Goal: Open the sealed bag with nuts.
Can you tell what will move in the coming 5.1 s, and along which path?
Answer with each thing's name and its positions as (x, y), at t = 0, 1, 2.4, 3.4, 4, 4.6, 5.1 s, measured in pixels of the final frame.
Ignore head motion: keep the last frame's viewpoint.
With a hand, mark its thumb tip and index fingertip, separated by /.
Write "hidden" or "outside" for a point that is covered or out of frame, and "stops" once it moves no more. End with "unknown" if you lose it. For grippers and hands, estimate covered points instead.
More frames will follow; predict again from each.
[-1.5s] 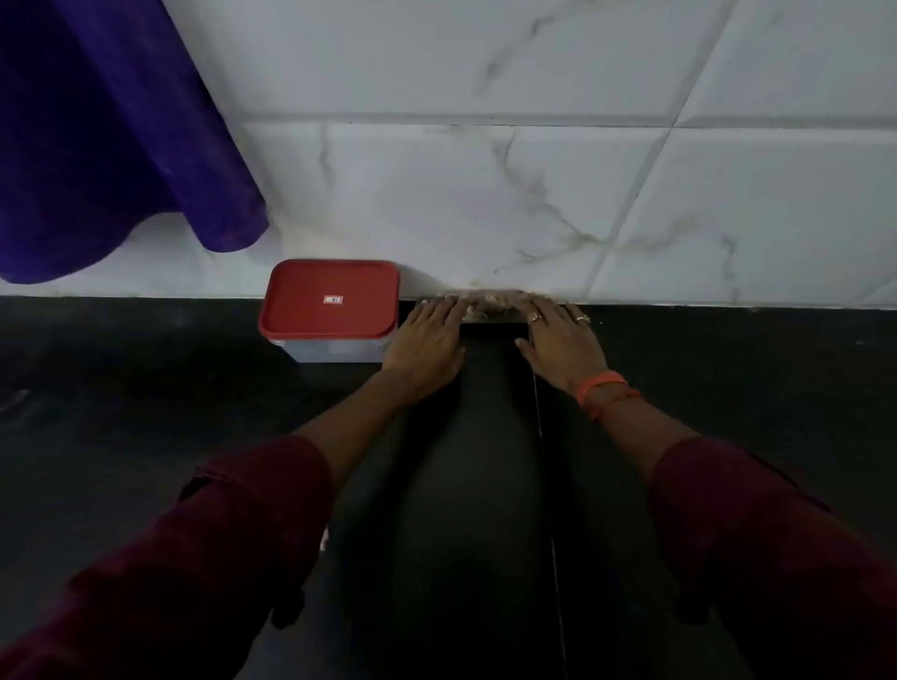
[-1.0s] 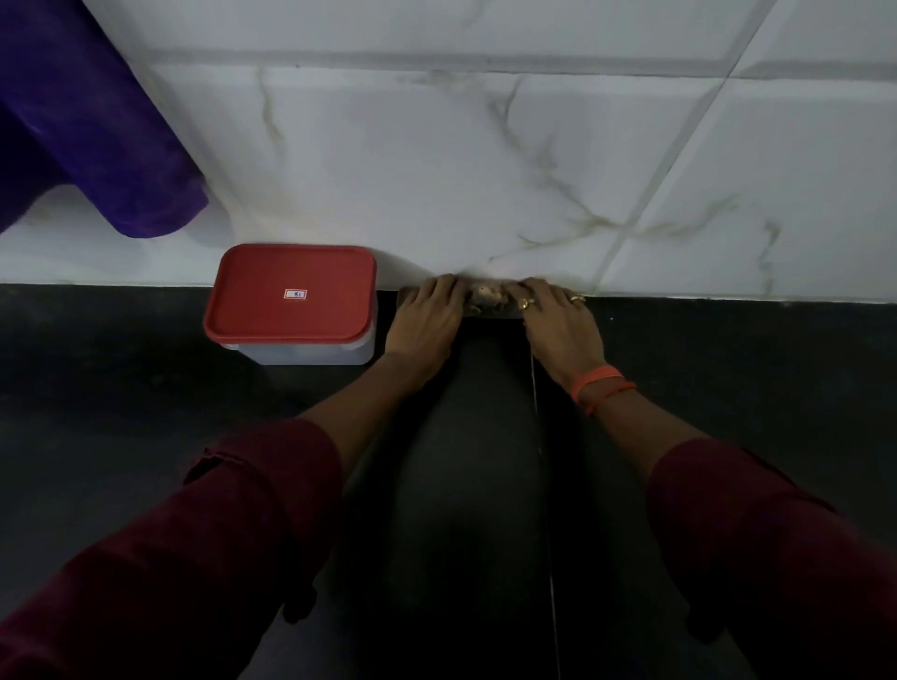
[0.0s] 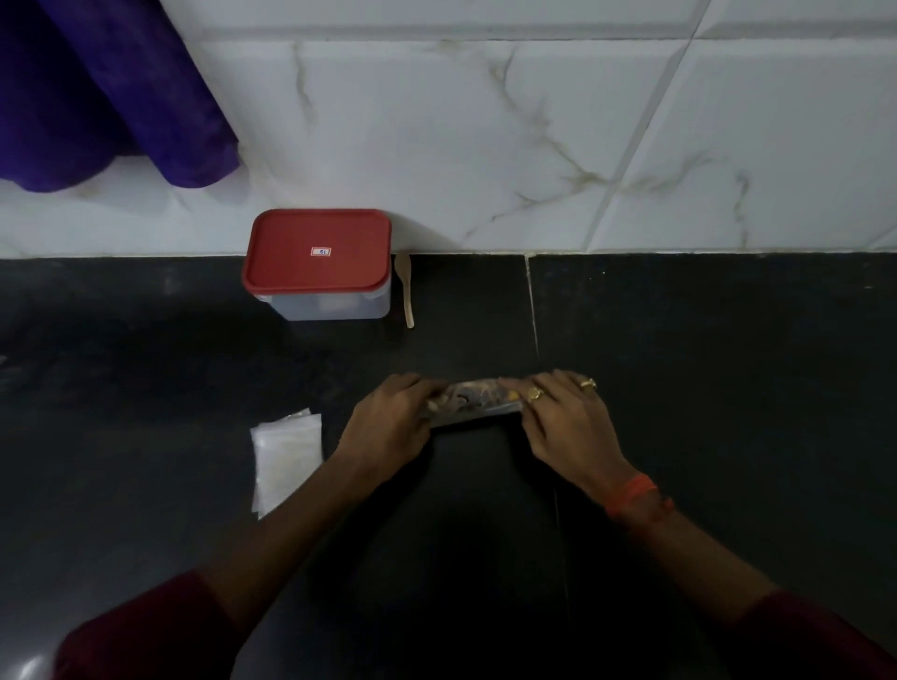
blue-zip plastic bag of nuts: (474, 400) (471, 412) (467, 442) (461, 446) (466, 409) (471, 459) (477, 467)
left hand: (426, 420)/(444, 382) (448, 459)/(434, 419) (437, 521)/(440, 499) (412, 430)/(409, 429) (377, 376)/(403, 375) (403, 461)/(401, 445) (417, 484)/(425, 441)
right hand: (531, 409)/(510, 378) (509, 454)/(515, 418) (477, 520)/(472, 501) (513, 443)/(520, 429) (544, 352)/(543, 376) (538, 442)/(540, 424) (544, 454)/(555, 425)

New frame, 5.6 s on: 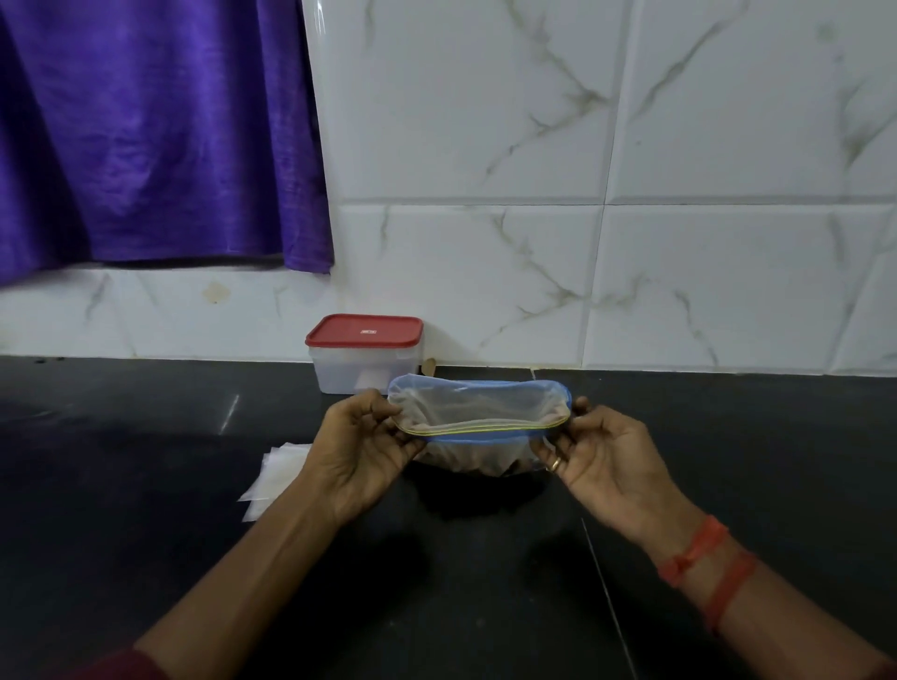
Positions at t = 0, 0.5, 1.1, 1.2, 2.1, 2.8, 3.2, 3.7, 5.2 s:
blue-zip plastic bag of nuts: (479, 426) (473, 425) (471, 418) (471, 421) (470, 419) (471, 419) (471, 418) (468, 395) (475, 397)
left hand: (404, 415)/(409, 399) (400, 379)/(397, 380) (401, 365)/(418, 368) (402, 366)/(424, 369) (411, 365)/(411, 371) (404, 378)/(412, 388) (395, 388)/(400, 391) (392, 355)/(401, 359) (422, 374)/(414, 353)
right hand: (568, 420)/(576, 401) (551, 374)/(538, 373) (511, 363)/(512, 356) (508, 370)/(503, 367) (530, 355)/(532, 365) (540, 365)/(537, 376) (542, 376)/(539, 380) (549, 356)/(540, 345) (541, 377)/(558, 358)

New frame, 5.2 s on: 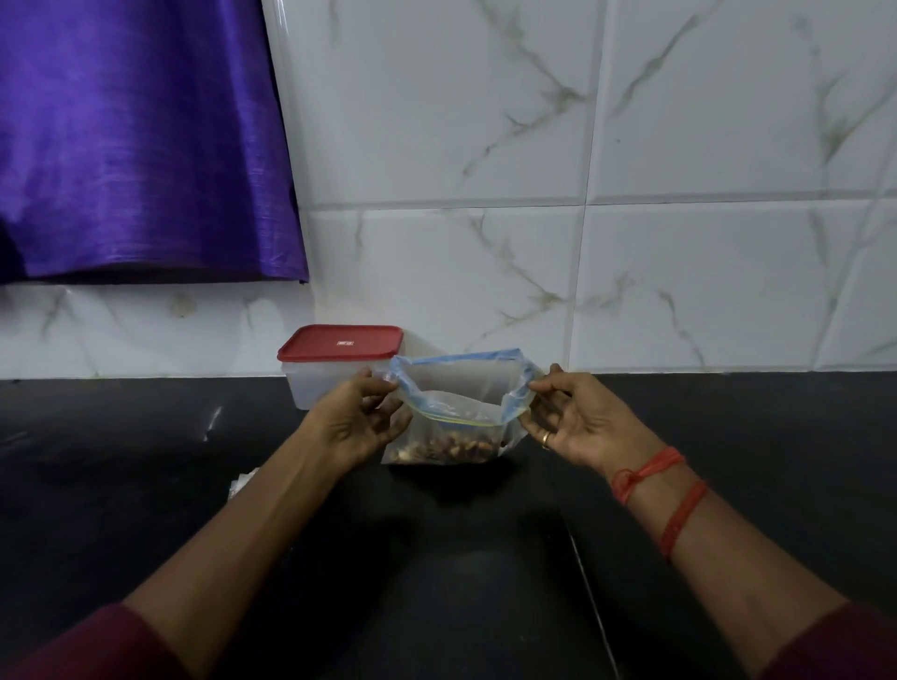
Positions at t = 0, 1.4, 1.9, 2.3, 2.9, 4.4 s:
blue-zip plastic bag of nuts: (457, 412) (455, 437) (453, 459) (455, 446) (452, 455) (453, 431)
left hand: (399, 390)/(390, 368) (405, 398)/(387, 398) (407, 421)/(422, 432) (401, 428)/(398, 400) (383, 414)/(388, 431) (374, 413)/(395, 417)
right hand: (525, 389)/(543, 368) (524, 399)/(542, 393) (523, 416)/(501, 423) (523, 417)/(508, 404) (519, 396)/(521, 430) (537, 413)/(568, 399)

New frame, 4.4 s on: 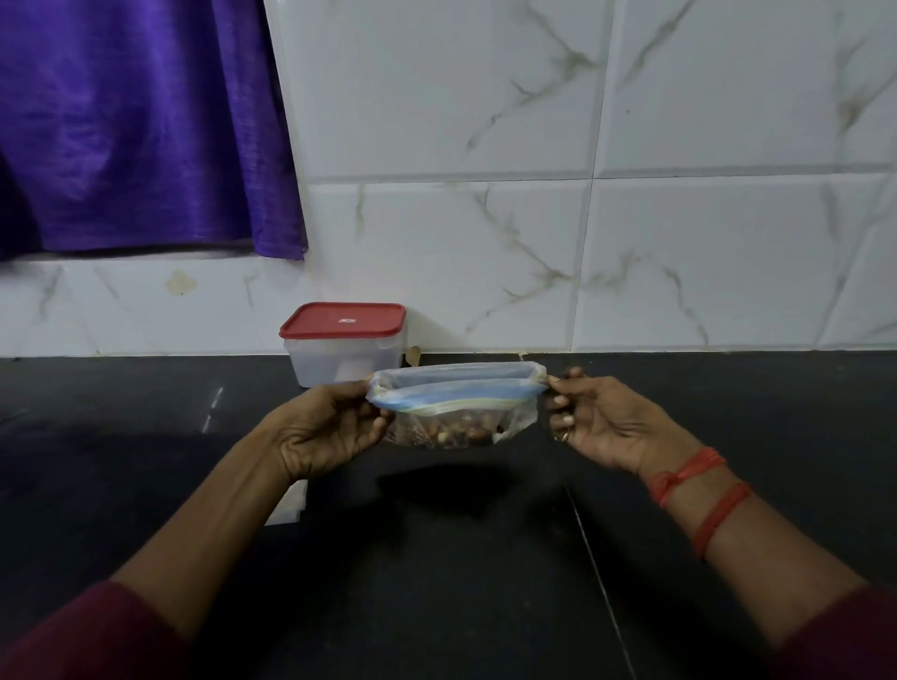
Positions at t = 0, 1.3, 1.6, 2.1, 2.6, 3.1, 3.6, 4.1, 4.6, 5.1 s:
blue-zip plastic bag of nuts: (458, 407) (469, 401) (453, 404) (459, 445) (457, 448) (452, 448) (456, 444) (457, 446) (466, 435) (461, 422)
left hand: (378, 388)/(400, 393) (401, 405)/(411, 397) (376, 380)/(392, 389) (408, 410)/(403, 443) (418, 396)/(407, 429) (404, 417)/(399, 402) (400, 421)/(393, 408) (395, 414)/(384, 411) (400, 417)/(405, 428) (391, 401)/(400, 416)
right hand: (542, 389)/(574, 375) (535, 408)/(533, 394) (536, 366)/(511, 399) (519, 389)/(527, 415) (512, 365)/(518, 393) (480, 440)/(477, 386) (511, 403)/(510, 392) (535, 406)/(534, 402) (521, 404)/(529, 423) (534, 384)/(535, 401)

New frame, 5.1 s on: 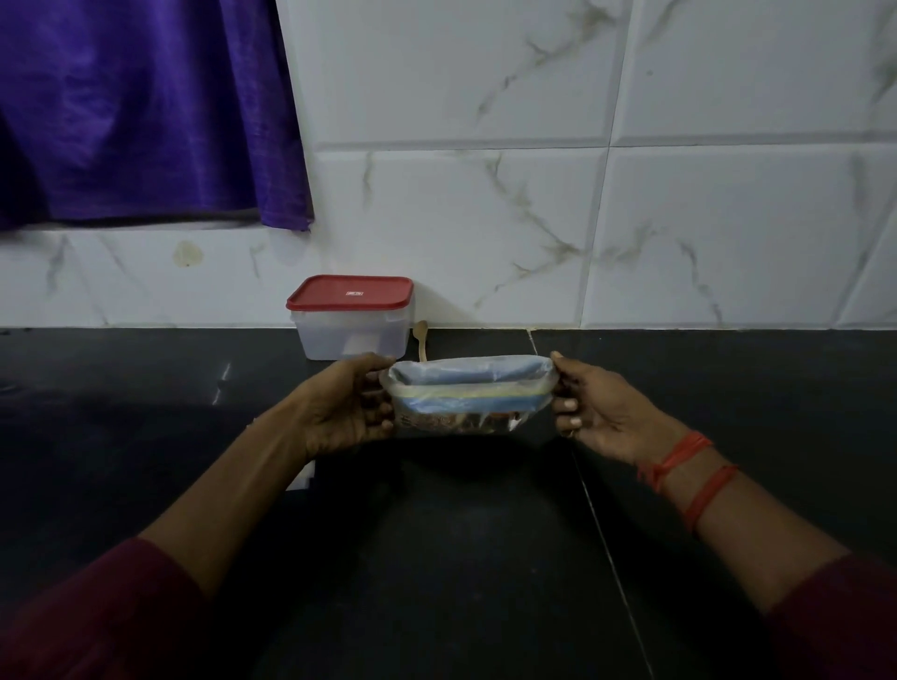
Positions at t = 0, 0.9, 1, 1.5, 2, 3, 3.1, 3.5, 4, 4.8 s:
blue-zip plastic bag of nuts: (469, 394) (471, 388) (472, 385) (479, 382) (469, 400) (474, 419) (472, 418) (468, 409) (469, 414) (469, 406)
left hand: (400, 372)/(409, 387) (406, 391)/(416, 381) (406, 395)/(416, 381) (422, 401)/(424, 367) (411, 414)/(405, 380) (426, 411)/(432, 405) (415, 403)/(428, 400) (406, 379)/(412, 366) (424, 408)/(428, 365) (434, 407)/(427, 386)
right hand: (544, 356)/(545, 373) (545, 398)/(532, 387) (545, 397)/(533, 383) (549, 388)/(541, 365) (541, 414)/(540, 386) (534, 391)/(521, 394) (535, 392)/(515, 389) (524, 380)/(524, 367) (523, 403)/(506, 375) (531, 398)/(519, 390)

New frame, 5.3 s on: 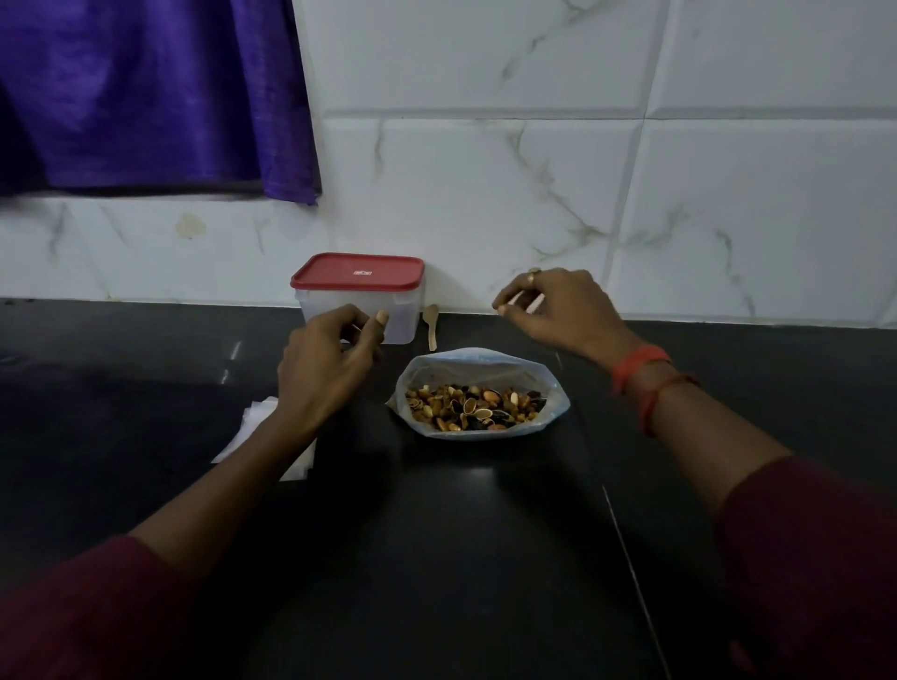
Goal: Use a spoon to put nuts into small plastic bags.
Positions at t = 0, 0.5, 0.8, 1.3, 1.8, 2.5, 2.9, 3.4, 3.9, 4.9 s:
small wooden spoon: (432, 327) (432, 327) (422, 325) (476, 307) (525, 401) (535, 403) (529, 410) (511, 421) stops
small clear plastic bag: (255, 430) (255, 430) (255, 430) (255, 430) (255, 430) (255, 430) (255, 430) (255, 430) (268, 437) (412, 375)
left hand: (386, 309)/(380, 338) (378, 324)/(373, 347) (379, 327)/(376, 348) (391, 334)/(385, 355) (419, 359)/(407, 363) (429, 403)/(445, 355) (434, 404)/(446, 358) (337, 373)/(341, 364) (266, 432)/(279, 400) (397, 370)/(396, 346)
right hand: (502, 308)/(497, 308) (437, 321)/(456, 319) (421, 344)/(440, 325) (509, 307)/(512, 305) (566, 398)/(562, 384) (564, 408)/(565, 394) (555, 392)/(546, 390) (513, 379)/(514, 369) (412, 417)/(421, 411) (425, 388)/(445, 369)

